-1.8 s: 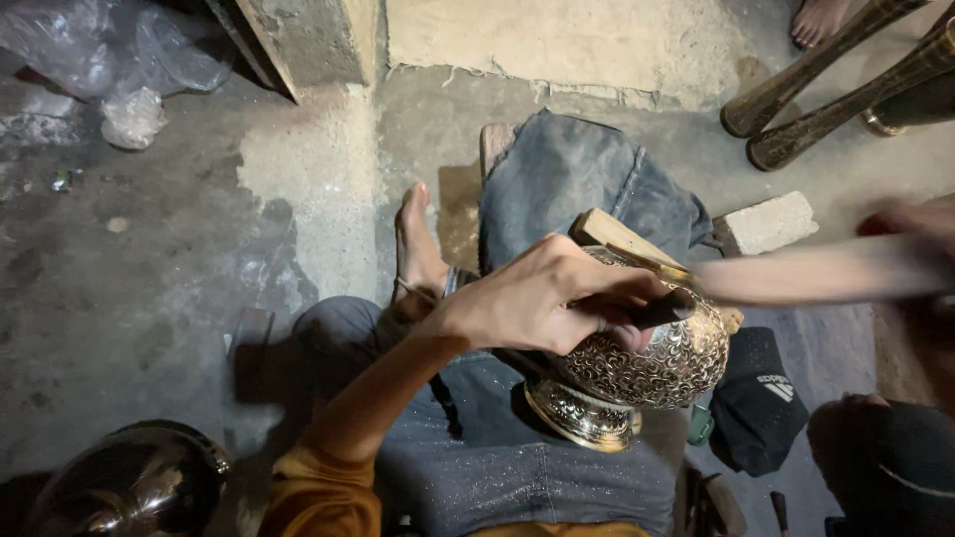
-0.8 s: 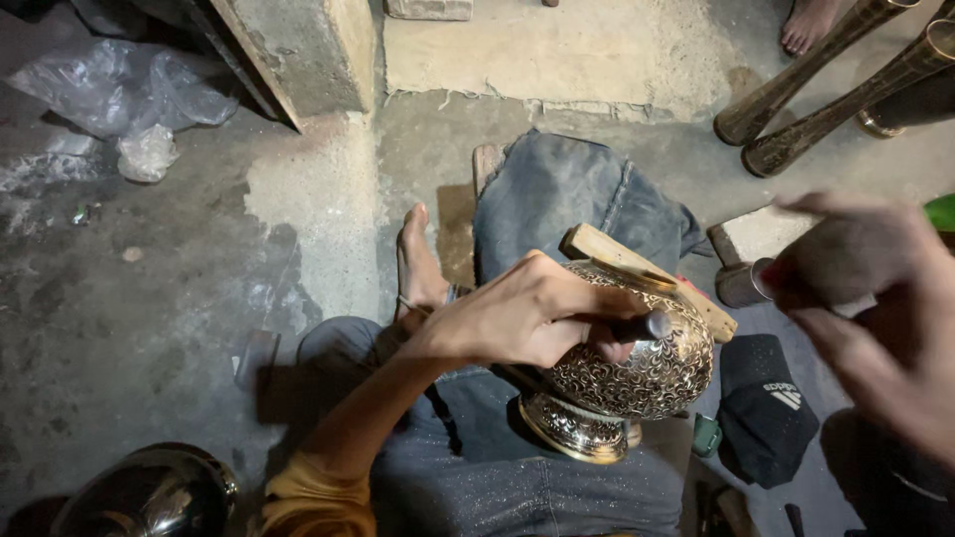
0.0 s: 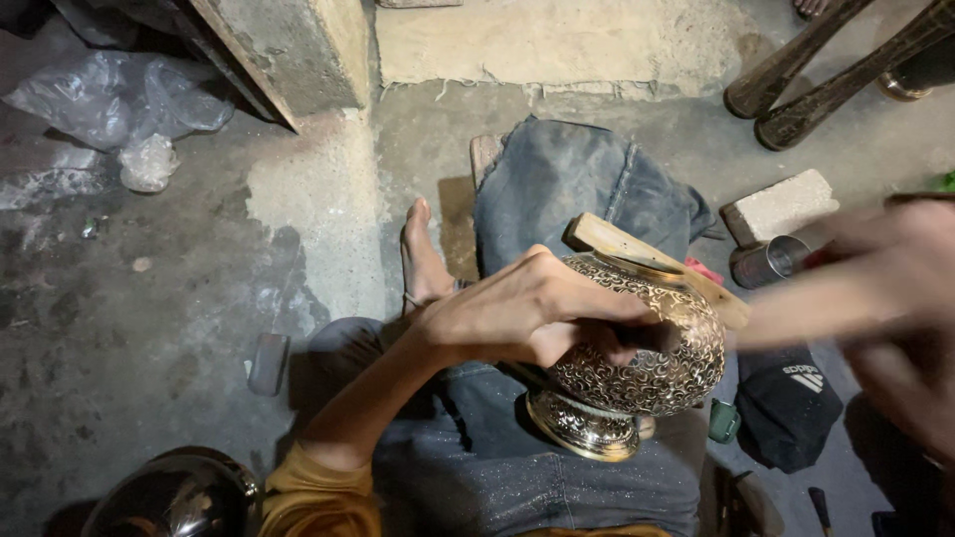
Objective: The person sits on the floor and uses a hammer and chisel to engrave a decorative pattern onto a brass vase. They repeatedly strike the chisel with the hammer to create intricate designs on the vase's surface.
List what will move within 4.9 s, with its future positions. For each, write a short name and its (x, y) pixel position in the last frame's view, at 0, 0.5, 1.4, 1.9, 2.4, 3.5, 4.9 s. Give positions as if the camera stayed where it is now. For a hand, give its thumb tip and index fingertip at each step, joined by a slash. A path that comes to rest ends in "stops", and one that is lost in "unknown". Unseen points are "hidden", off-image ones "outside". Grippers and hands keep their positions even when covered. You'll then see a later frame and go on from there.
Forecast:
flat wooden mallet stick: (828, 303) (766, 324) (748, 299) (888, 281) (869, 311) (911, 171) (774, 264)
small metal chisel: (645, 337) (627, 335) (621, 324) (550, 260) (624, 284) (641, 297) (638, 293)
left hand: (614, 346)/(649, 327) (613, 346)/(656, 326) (595, 332)/(628, 329) (578, 287)/(580, 280) (601, 298)/(643, 271) (587, 293)/(647, 282) (596, 311)/(626, 296)
right hand: (812, 291)/(816, 244) (807, 309)/(813, 266) (811, 322)/(774, 234) (819, 324)/(858, 271) (810, 310)/(819, 312) (817, 296)/(816, 231) (810, 308)/(799, 217)

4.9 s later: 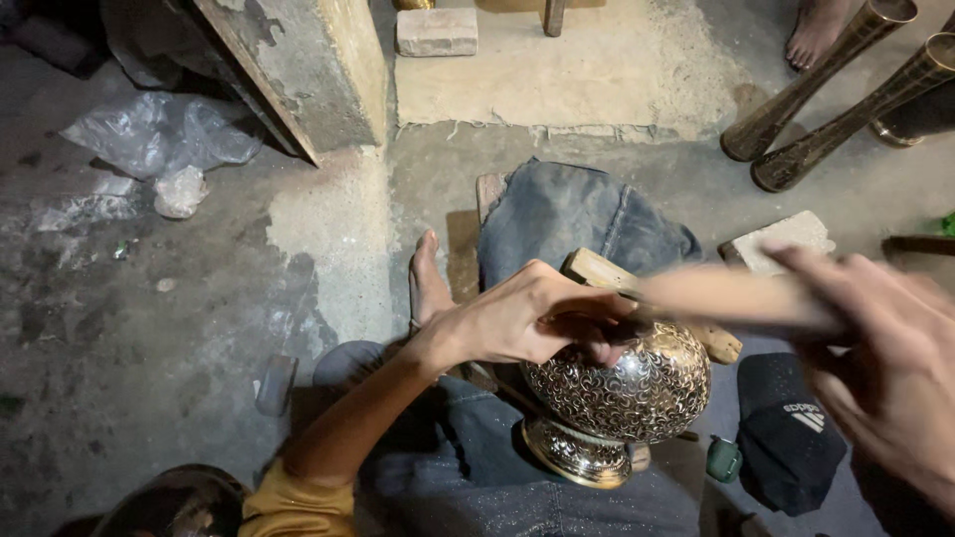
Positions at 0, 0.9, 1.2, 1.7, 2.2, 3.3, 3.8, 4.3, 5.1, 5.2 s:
flat wooden mallet stick: (754, 301) (880, 355) (819, 392) (672, 232) (673, 137) (692, 232) (685, 212) (698, 164) (649, 252) (715, 186)
small metal chisel: (627, 325) (547, 295) (600, 301) (605, 296) (602, 290) (616, 301) (607, 300) (592, 298) (607, 306) (611, 304)
left hand: (587, 341)/(615, 328) (562, 316)/(563, 312) (611, 332)/(618, 309) (593, 326)/(603, 288) (583, 319)/(600, 296) (589, 316)/(614, 287) (590, 326)/(610, 295) (579, 324)/(598, 304) (593, 326)/(606, 317) (593, 325)/(610, 317)
right hand: (790, 344)/(774, 258) (806, 369)/(859, 355) (750, 386)/(764, 392) (754, 271)/(748, 224) (704, 247)/(701, 206) (767, 270)/(742, 196) (745, 248)/(756, 185) (747, 267)/(712, 188) (746, 272)/(704, 213) (756, 247)/(731, 172)

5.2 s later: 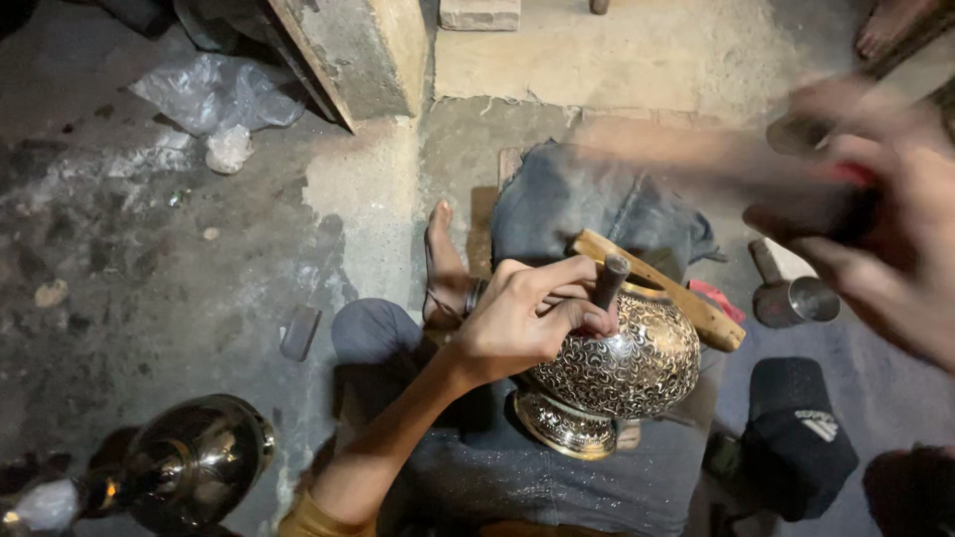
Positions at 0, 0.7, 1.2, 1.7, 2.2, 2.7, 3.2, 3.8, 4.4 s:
flat wooden mallet stick: (724, 172) (812, 219) (669, 266) (687, 278) (835, 280) (730, 270) (802, 209) (736, 108) (604, 237)
small metal chisel: (609, 283) (616, 287) (614, 305) (622, 310) (632, 311) (612, 304) (606, 293) (577, 281) (586, 288)
left hand: (589, 302)/(607, 296) (598, 308)/(608, 299) (598, 305)/(620, 292) (591, 308)/(631, 286) (583, 306)/(625, 290) (583, 312)/(613, 301) (581, 304)/(608, 286) (566, 304)/(587, 295) (562, 297)/(589, 284)
right hand: (759, 237)/(741, 157) (786, 254)/(801, 181) (779, 325)/(768, 240) (780, 342)/(762, 226) (794, 324)/(803, 255) (813, 326)/(779, 235) (756, 266)/(775, 150) (728, 230)/(749, 125) (703, 275)/(648, 200)

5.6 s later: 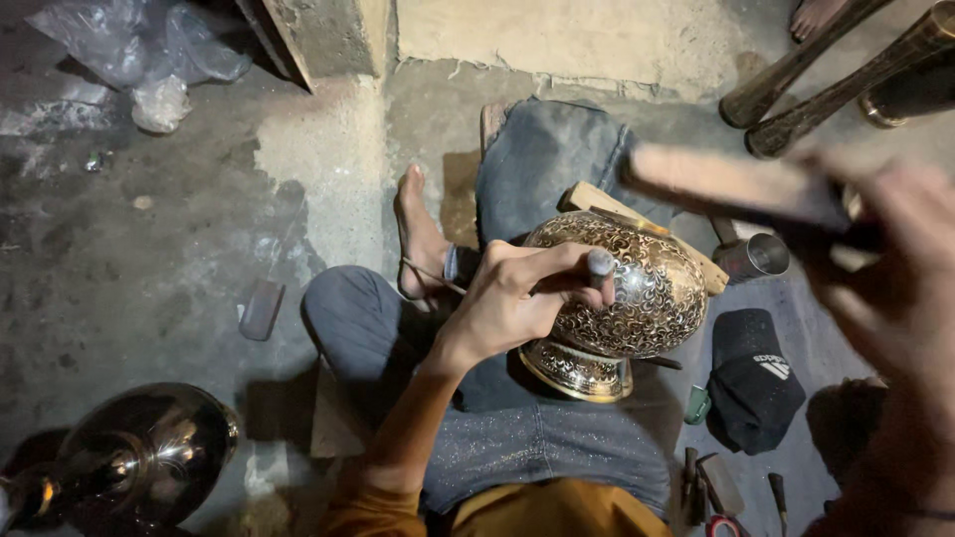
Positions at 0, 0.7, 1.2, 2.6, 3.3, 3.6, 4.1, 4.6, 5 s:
flat wooden mallet stick: (746, 194) (616, 201) (829, 152) (856, 170) (883, 249) (737, 263) (831, 251) (852, 243) (856, 219)
small metal chisel: (594, 270) (592, 265) (589, 266) (620, 274) (625, 276) (609, 280) (631, 282) (615, 265) (623, 250)
left hand: (578, 284)/(611, 258) (588, 283)/(600, 242) (584, 278)/(597, 254) (610, 289)/(630, 269) (607, 295)/(633, 272) (605, 291)/(640, 269) (606, 294)/(637, 274) (600, 274)/(643, 256) (601, 265)/(628, 242)
right hand: (797, 246)/(830, 185) (751, 220)/(686, 168) (752, 240)/(725, 153) (801, 269)/(814, 219) (827, 256)/(844, 232) (805, 289)/(816, 203) (803, 289)/(811, 201) (828, 297)/(883, 187) (815, 247)/(820, 172)

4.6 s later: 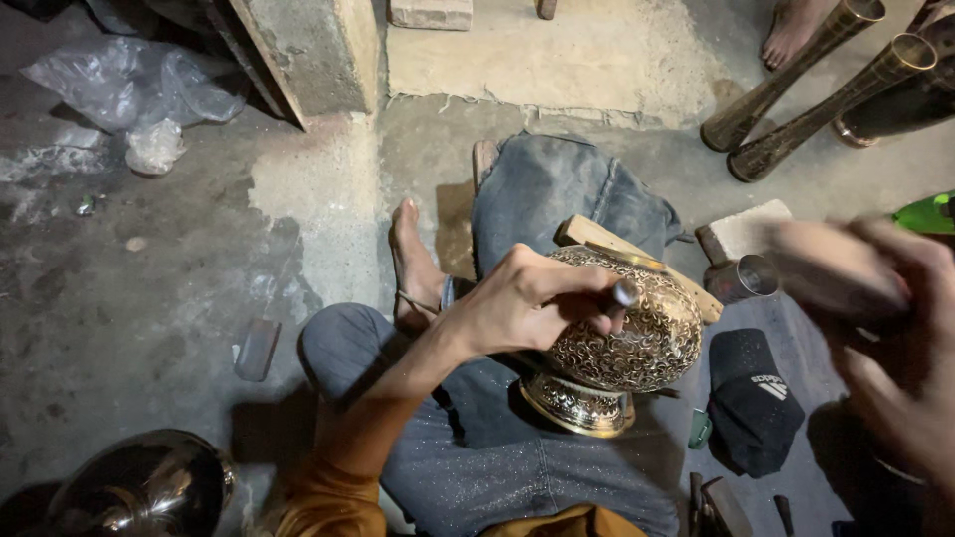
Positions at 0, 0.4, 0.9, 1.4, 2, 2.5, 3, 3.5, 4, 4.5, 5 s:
flat wooden mallet stick: (839, 273) (841, 249) (862, 124) (643, 225) (631, 233) (773, 160) (869, 226) (747, 192) (781, 190) (684, 230) (651, 255)
small metal chisel: (612, 300) (618, 285) (600, 280) (592, 275) (590, 278) (609, 277) (618, 283) (616, 277) (619, 277) (611, 291) (603, 293)
left hand: (597, 308)/(639, 290) (597, 300)/(623, 277) (580, 294)/(606, 280) (579, 286)/(603, 284) (575, 291)/(605, 276) (590, 288)/(619, 263) (593, 303)/(618, 281) (598, 300)/(615, 271) (601, 300)/(621, 271) (591, 302)/(604, 292) (577, 301)/(610, 281)
right hand: (820, 325)/(864, 221) (804, 276)/(802, 204) (757, 232)/(745, 162) (780, 212)/(791, 151) (735, 235)/(711, 173) (762, 272)/(774, 190) (773, 296)/(757, 217) (756, 273)/(747, 175) (793, 238)/(805, 185) (760, 271)/(727, 161) (748, 303)/(717, 194)

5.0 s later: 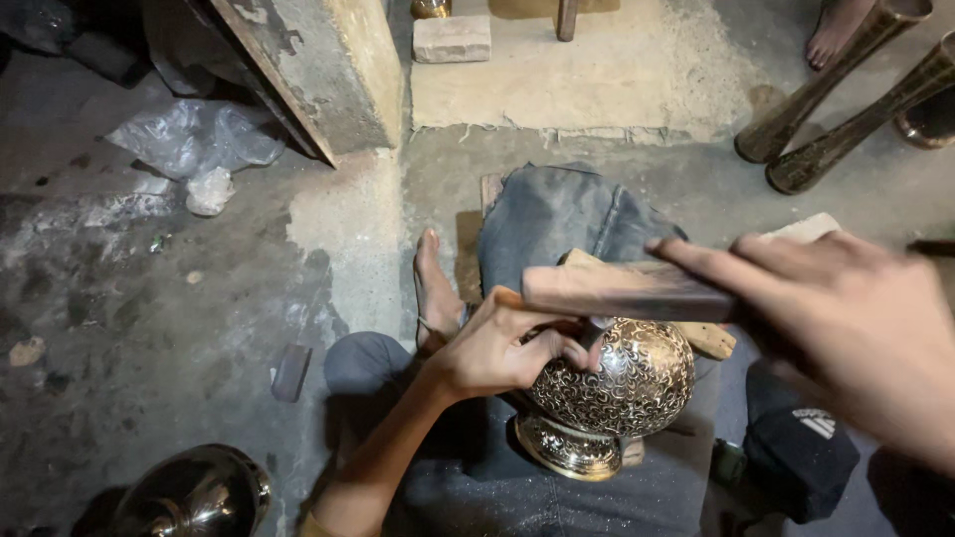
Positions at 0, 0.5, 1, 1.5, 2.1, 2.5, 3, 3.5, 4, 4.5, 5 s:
flat wooden mallet stick: (642, 292) (727, 311) (762, 352) (831, 358) (854, 310) (707, 298) (646, 319) (653, 339) (697, 290) (684, 307) (719, 241)
small metal chisel: (592, 331) (495, 276) (471, 256) (458, 267) (618, 368) (622, 364) (613, 364) (618, 364) (623, 364) (593, 351) (565, 344)
left hand: (566, 339)/(599, 319) (521, 285)/(526, 283) (484, 262)/(449, 232) (480, 272)/(468, 261) (616, 377)/(625, 356) (611, 366)/(627, 348) (617, 376)/(623, 358) (615, 374)/(631, 348) (617, 378)/(634, 348) (585, 352)/(606, 347) (574, 356)/(586, 349)
right hand: (748, 343)/(704, 232) (738, 352)/(740, 268) (695, 379)/(719, 340) (757, 364)/(782, 349) (782, 370)/(804, 335) (819, 344)/(795, 279) (798, 333)/(756, 286) (794, 363)/(784, 276) (799, 352)/(751, 271) (793, 349)/(758, 276) (761, 308)/(705, 244)

